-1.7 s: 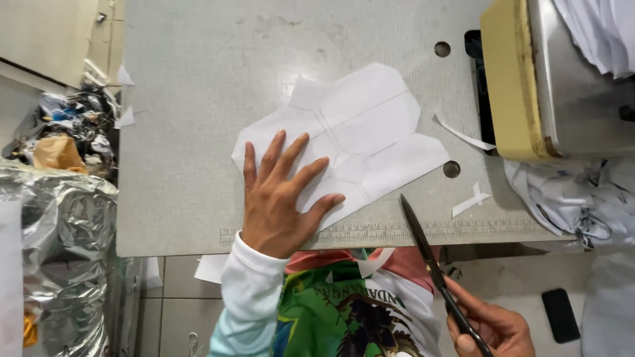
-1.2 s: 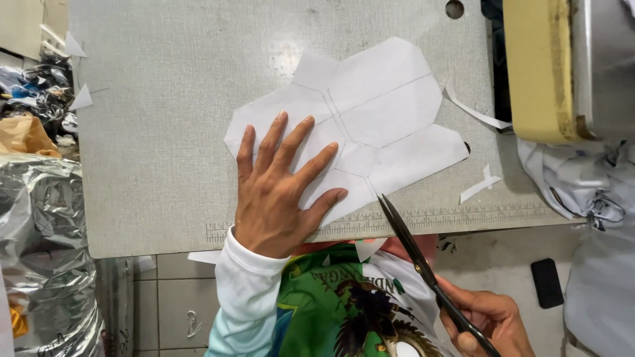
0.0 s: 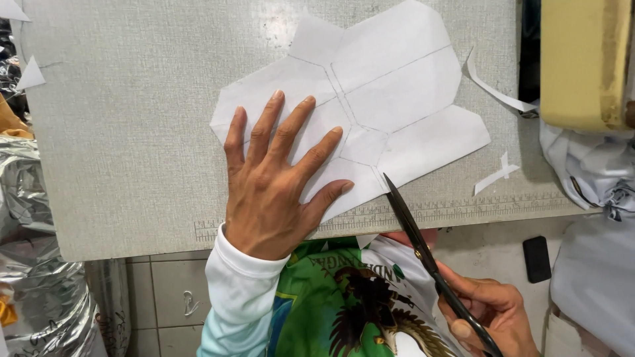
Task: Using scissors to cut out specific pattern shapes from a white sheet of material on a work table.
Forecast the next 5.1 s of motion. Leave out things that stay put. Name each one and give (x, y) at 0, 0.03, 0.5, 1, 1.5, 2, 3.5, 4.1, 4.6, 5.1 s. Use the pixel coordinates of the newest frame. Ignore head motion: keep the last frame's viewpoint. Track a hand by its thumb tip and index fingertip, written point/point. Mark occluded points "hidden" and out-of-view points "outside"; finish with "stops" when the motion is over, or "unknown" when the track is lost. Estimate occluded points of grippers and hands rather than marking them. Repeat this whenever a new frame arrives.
white pattern sheet with pencil lines: (349, 119) (349, 119) (349, 119) (349, 119) (349, 119) (349, 119) (349, 119) (349, 122) (367, 170) (367, 163)
black tailor's scissors: (427, 258) (426, 258) (423, 257) (423, 258) (423, 259) (420, 254) (419, 246) (414, 242) (440, 276) (471, 282)
left hand: (355, 183)/(338, 133) (355, 183)/(338, 133) (355, 182)/(339, 133) (355, 182)/(338, 133) (356, 180)/(339, 132) (354, 178)/(340, 131) (353, 180)/(339, 131) (363, 197)/(344, 136) (382, 190)/(352, 191) (377, 194)/(406, 207)
right hand: (452, 317)/(440, 260) (451, 317)/(440, 260) (444, 323)/(437, 262) (447, 324)/(443, 265) (445, 327)/(447, 268) (442, 322)/(437, 264) (442, 315)/(435, 252) (439, 312)/(434, 253) (467, 333)/(450, 276) (503, 347)/(486, 293)

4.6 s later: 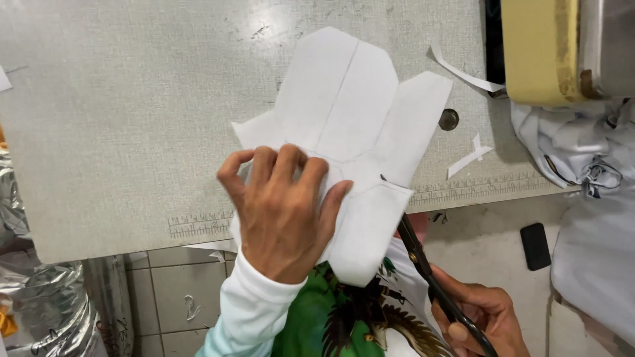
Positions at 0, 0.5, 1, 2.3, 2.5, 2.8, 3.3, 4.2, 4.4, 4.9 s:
white pattern sheet with pencil lines: (337, 159) (337, 150) (332, 153) (331, 148) (331, 147) (331, 146) stops
black tailor's scissors: (421, 263) (455, 268) (442, 249) (420, 242) (421, 242) (420, 242) (420, 241) (424, 245) (423, 245) (416, 229)
left hand: (350, 177)/(319, 180) (345, 181)/(373, 193) (369, 192)/(377, 136) (370, 184)/(360, 170) (372, 182)/(360, 172) stops
right hand: (447, 317)/(432, 262) (486, 331)/(470, 279) (498, 303)/(463, 255) (440, 315)/(434, 255) (443, 314)/(438, 254) (441, 312)/(440, 252) (436, 309)/(439, 249) (442, 319)/(448, 259) (441, 317)/(447, 258) (436, 299)/(436, 239)

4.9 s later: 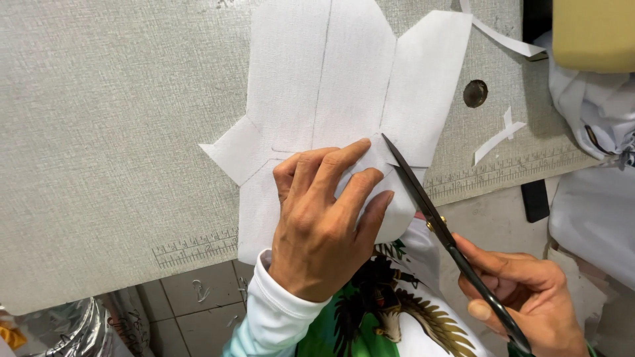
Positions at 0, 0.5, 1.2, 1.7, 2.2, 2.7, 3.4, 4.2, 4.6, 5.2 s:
white pattern sheet with pencil lines: (335, 143) (335, 142) (335, 142) (282, 91) (267, 111) (263, 98) (276, 95) (278, 89) (277, 94) (281, 99)
black tailor's scissors: (437, 222) (437, 222) (433, 220) (471, 236) (479, 219) (456, 223) (459, 226) (464, 226) (446, 250) (434, 238)
left hand: (390, 187)/(377, 180) (389, 187)/(376, 180) (392, 188)/(377, 181) (275, 173)/(319, 135) (277, 177)/(278, 100) (292, 174)/(295, 116) (291, 175)/(309, 120) (308, 165)/(311, 111) (299, 172)/(310, 117) (325, 185)/(307, 126)
right hand: (466, 302)/(459, 231) (465, 302)/(460, 234) (458, 296)/(458, 229) (498, 318)/(498, 246) (501, 294)/(503, 227) (483, 299)/(478, 231) (482, 298)/(481, 233) (495, 295)/(482, 238) (503, 313)/(469, 253) (480, 303)/(451, 240)

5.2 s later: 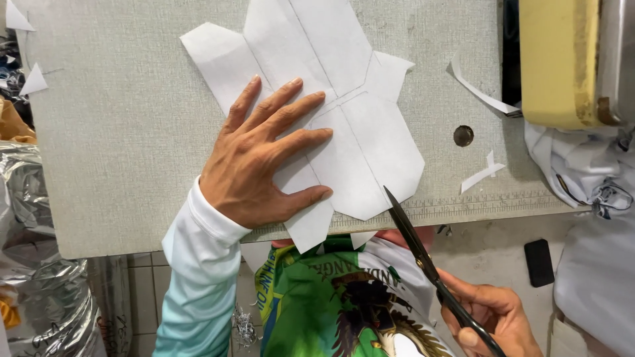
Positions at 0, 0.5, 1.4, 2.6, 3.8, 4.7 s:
black tailor's scissors: (425, 262) (419, 256) (417, 254) (417, 258) (408, 249) (401, 241)
right hand: (461, 325)/(440, 267) (441, 322)/(431, 262) (439, 324)/(434, 261) (438, 333)/(441, 273) (432, 318)/(430, 265) (420, 316)/(422, 260)

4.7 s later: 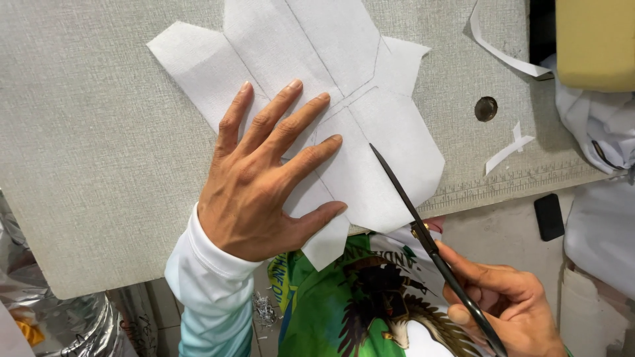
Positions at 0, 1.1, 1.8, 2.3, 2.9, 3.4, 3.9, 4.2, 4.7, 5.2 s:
white pattern sheet with pencil lines: (314, 123) (312, 128) (312, 128) (312, 123) (317, 121) (313, 109) (305, 104) (296, 97) (303, 89) (305, 104)
black tailor's scissors: (421, 230) (421, 229) (407, 207) (403, 205) (416, 215) (461, 202) (444, 176) (439, 204) hidden hidden
left hand: (350, 199)/(337, 145) (348, 209)/(337, 150) (348, 211)/(337, 152) (350, 210)/(339, 150) (314, 202)/(334, 146) (339, 121)/(340, 27) (319, 125)/(333, 43) (294, 74)/(320, 38) (335, 133)/(342, 18) (331, 153)/(354, 50)
right hand: (450, 310)/(444, 248) (440, 294)/(434, 229) (430, 289)/(424, 221) (427, 280)/(421, 217) (443, 286)/(434, 223) (474, 270)/(479, 216) (467, 240)/(462, 186) (456, 267)/(455, 215) unknown

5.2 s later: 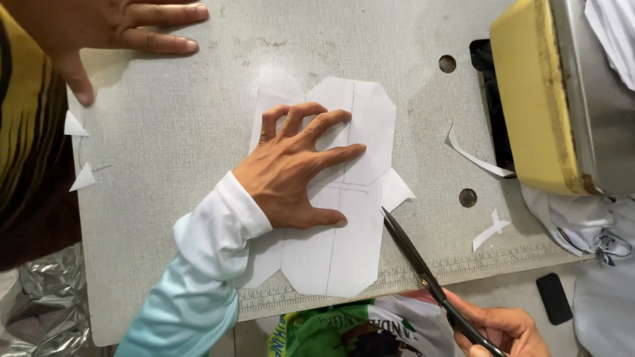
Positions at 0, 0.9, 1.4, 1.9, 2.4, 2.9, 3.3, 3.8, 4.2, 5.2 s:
left hand: (340, 226)/(361, 151) (338, 229)/(360, 154) (338, 230)/(360, 154) (338, 231)/(360, 154) (338, 233)/(360, 155) (337, 235)/(360, 157) (337, 236)/(359, 158) (337, 238)/(359, 158) (336, 238)/(360, 158) (336, 245)/(364, 166)

